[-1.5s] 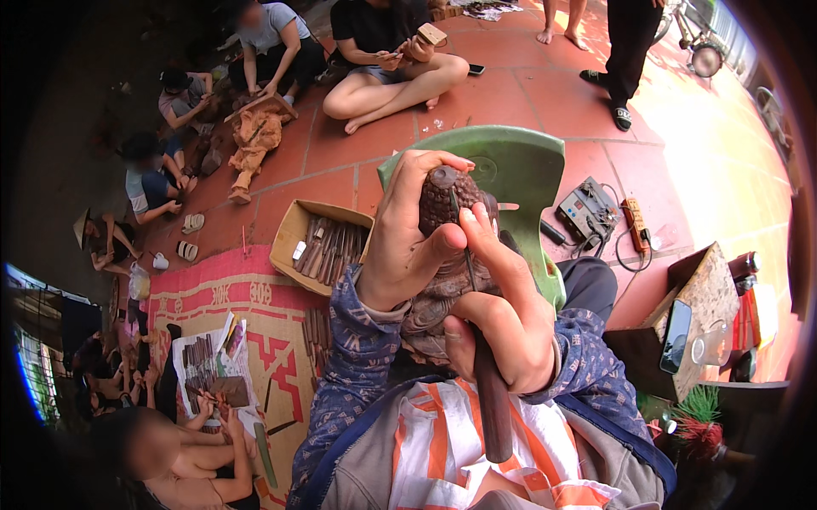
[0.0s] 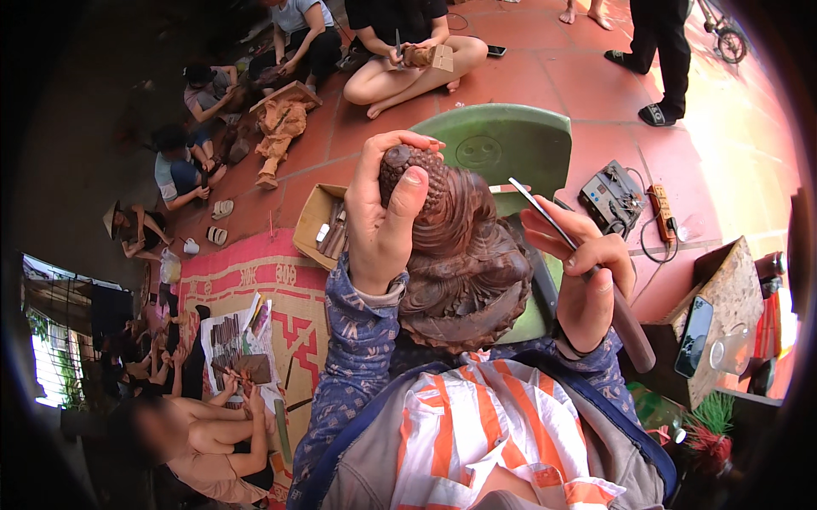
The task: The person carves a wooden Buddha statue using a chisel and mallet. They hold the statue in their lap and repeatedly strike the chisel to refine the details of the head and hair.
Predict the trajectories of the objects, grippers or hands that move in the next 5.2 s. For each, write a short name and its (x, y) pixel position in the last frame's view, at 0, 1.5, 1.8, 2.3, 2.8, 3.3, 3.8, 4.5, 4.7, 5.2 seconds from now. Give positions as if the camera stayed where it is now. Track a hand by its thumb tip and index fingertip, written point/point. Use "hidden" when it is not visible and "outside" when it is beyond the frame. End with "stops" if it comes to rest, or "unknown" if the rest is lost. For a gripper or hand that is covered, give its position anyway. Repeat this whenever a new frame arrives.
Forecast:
dark wooden Buddha statue: (457, 255) (443, 256) (457, 255) (461, 239) (461, 239) (461, 239) (448, 255) (446, 260) stops
chisel with dark wooden handle: (597, 278) (529, 275) (545, 183) (585, 296) (432, 268) (357, 318) (365, 317) (400, 321) (394, 318) (311, 306)
left hand: (406, 167)/(418, 141) (453, 215)/(415, 136) (476, 210)/(417, 138) (472, 323)/(470, 289) (478, 327)/(474, 317) (429, 301)/(413, 293) (399, 257)/(359, 261) (406, 240)/(383, 256) (398, 240)/(376, 254) (348, 250)/(325, 260)
right hand: (605, 271)/(569, 259) (490, 293)/(499, 269) (565, 150)/(538, 183) (587, 311)/(546, 283) (483, 341)/(486, 301) (471, 286)/(475, 280) (405, 234)/(413, 140) (407, 215)/(414, 153) (405, 216)/(416, 153) (404, 220)/(407, 153)

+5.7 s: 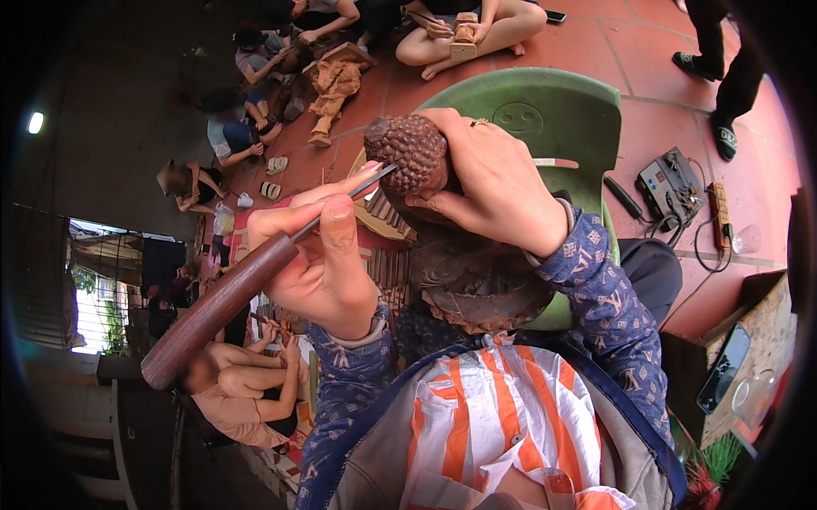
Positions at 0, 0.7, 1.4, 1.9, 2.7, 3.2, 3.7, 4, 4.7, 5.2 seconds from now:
dark wooden Buddha statue: (462, 238) (466, 237) (461, 221) (461, 221) (486, 228) (482, 230) (483, 231) (481, 231) (483, 230) (473, 224)
chisel with dark wooden handle: (271, 258) (242, 193) (370, 217) (600, 273) (602, 134) (559, 53) (603, 148) (612, 111) (619, 110) (563, 308)
left hand: (339, 194)/(309, 207) (354, 166)/(325, 164) (426, 290)/(419, 273) (478, 294)/(468, 274) (494, 183)/(424, 110) (497, 183)/(418, 109) (492, 185)/(424, 116) (491, 183)/(420, 114) (493, 185)/(425, 115) (464, 245)/(421, 199)
right hand: (426, 189)/(424, 121) (426, 184)/(428, 121) (459, 287)/(459, 134) (479, 309)/(503, 286) (505, 133)/(528, 141) (452, 128)/(490, 120) (498, 150)/(531, 155) (474, 145)/(510, 142) (514, 199)/(535, 174) (481, 283)/(515, 273)

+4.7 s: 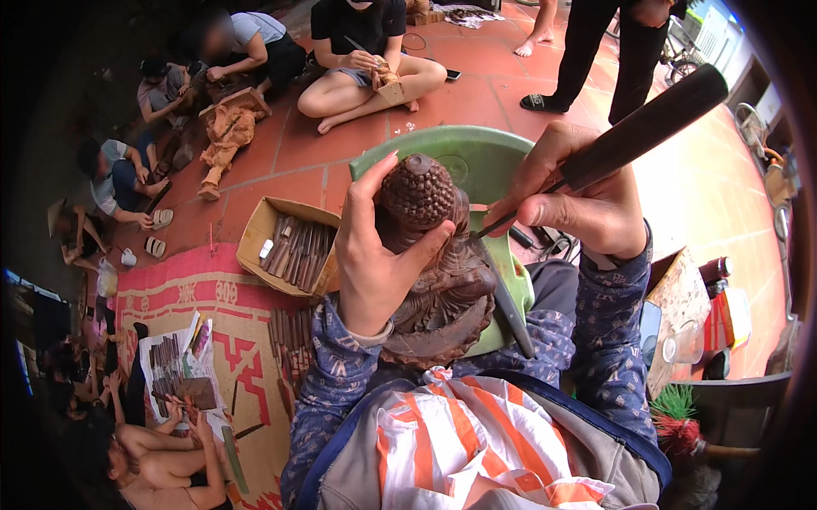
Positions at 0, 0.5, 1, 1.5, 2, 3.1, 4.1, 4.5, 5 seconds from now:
chisel with dark wooden handle: (594, 161) (542, 306) (511, 335) (540, 277) (555, 245) (491, 283) (488, 292) (471, 295) (466, 301)
left hand: (449, 223)/(392, 158) (441, 276)/(401, 236) (422, 293)/(400, 274) (441, 295)/(335, 146) (459, 242)/(396, 141) (456, 244)/(388, 148) (455, 248)/(385, 147) (452, 246)/(385, 149) (453, 243)/(384, 154)
right hand: (520, 223)/(526, 205) (467, 305)/(497, 290) (537, 383)/(485, 354) (551, 319)/(502, 280) (539, 273)/(521, 252) (474, 312)/(468, 289) (459, 305)/(460, 290) (452, 309)/(445, 290) (433, 310)/(442, 293)

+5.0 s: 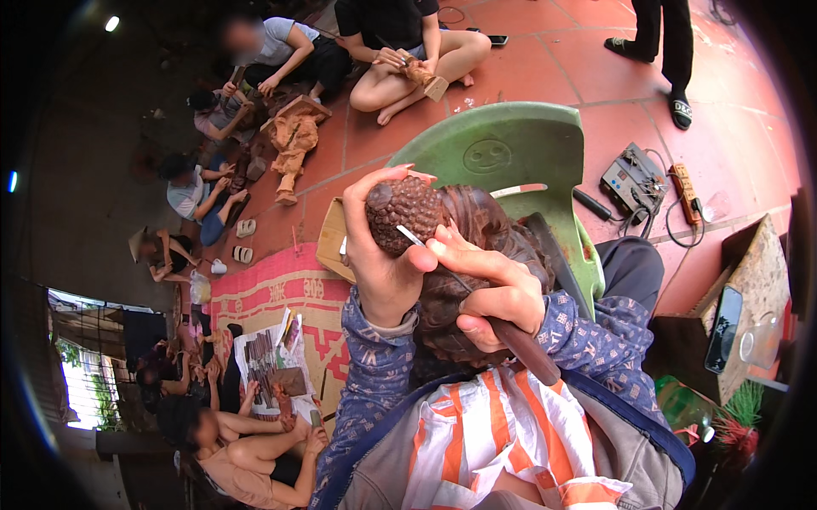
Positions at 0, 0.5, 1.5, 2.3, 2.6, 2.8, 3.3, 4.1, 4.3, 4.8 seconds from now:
dark wooden Buddha statue: (454, 270) (453, 272) (447, 275) (442, 279) (439, 278) (441, 278) (448, 278) (491, 282) (468, 281) (449, 277)
chisel with dark wooden handle: (488, 311) (506, 303) (509, 313) (519, 309) (520, 311) (522, 312) (533, 325) (521, 364) (567, 328) (495, 332)
left hand: (443, 265)/(389, 167) (456, 286)/(393, 165) (451, 274)/(395, 166) (445, 270)/(403, 167) (444, 265)/(402, 165) (443, 252)/(404, 166) (459, 273)/(400, 165) (419, 277)/(393, 156) (405, 279)/(387, 159) (449, 294)/(401, 160)
right hand: (451, 322)/(462, 303) (479, 333)/(485, 310) (470, 334)/(483, 313) (480, 332)/(496, 309) (475, 327)/(492, 307) (466, 327)/(487, 308) (487, 350)/(518, 314) (516, 417)/(472, 324) (611, 350)/(504, 319) (459, 347)/(464, 321)

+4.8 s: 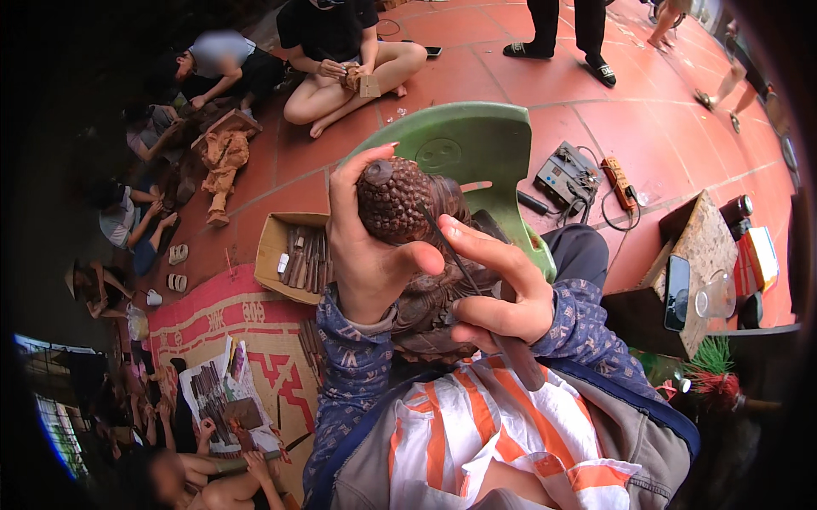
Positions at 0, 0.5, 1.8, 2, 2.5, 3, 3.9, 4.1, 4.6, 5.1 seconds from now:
chisel with dark wooden handle: (488, 312) (470, 308) (467, 310) (466, 311) (465, 321) (486, 321) (501, 313) (499, 314) (520, 283) (501, 285)
left hand: (452, 273)/(376, 148) (447, 253)/(380, 145) (454, 250)/(378, 147) (452, 250)/(381, 146) (456, 251)/(383, 146) (463, 250)/(383, 149) (462, 257)/(380, 150) (462, 254)/(379, 149) (468, 249)/(369, 148) (452, 225)/(374, 150)
right hand: (452, 335)/(456, 305) (442, 320)/(440, 293) (433, 323)/(445, 298) (430, 323)/(445, 299) (430, 333)/(447, 307) (441, 342)/(460, 314) (461, 355)/(481, 311) (455, 351)/(481, 309) (506, 320)/(491, 291) (500, 329)/(458, 288)

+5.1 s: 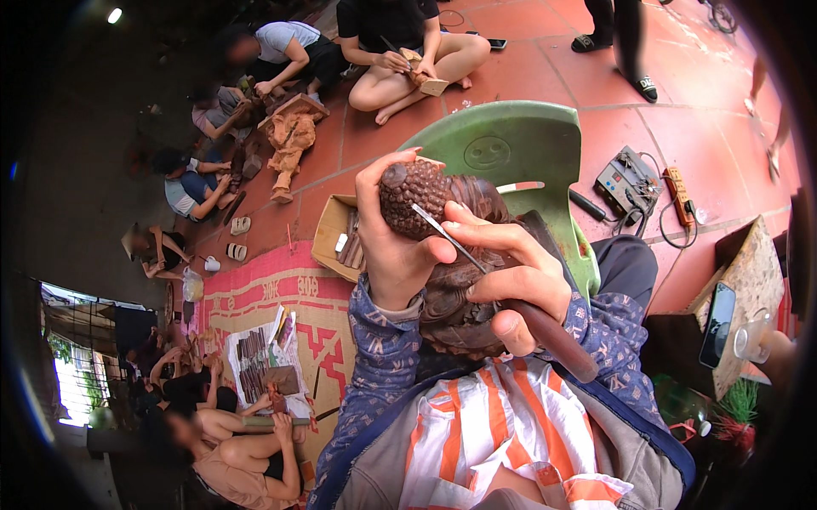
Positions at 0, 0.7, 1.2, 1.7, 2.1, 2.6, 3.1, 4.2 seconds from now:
chisel with dark wooden handle: (508, 293) (501, 296) (505, 297) (496, 307) (507, 302) (509, 310) (524, 328) (554, 241)
left hand: (464, 230)/(405, 151) (466, 227)/(406, 152) (462, 259)/(398, 148) (466, 225)/(409, 153) (467, 250)/(407, 152) (461, 222)/(413, 153) (467, 253)/(409, 152) (473, 217)/(413, 153)
right hand: (495, 337)/(469, 290) (500, 327)/(468, 296) (480, 311)/(471, 298) (464, 319)/(470, 298) (467, 324)/(476, 302) (463, 316)/(480, 301) (461, 341)/(478, 309) (519, 279)/(524, 256)

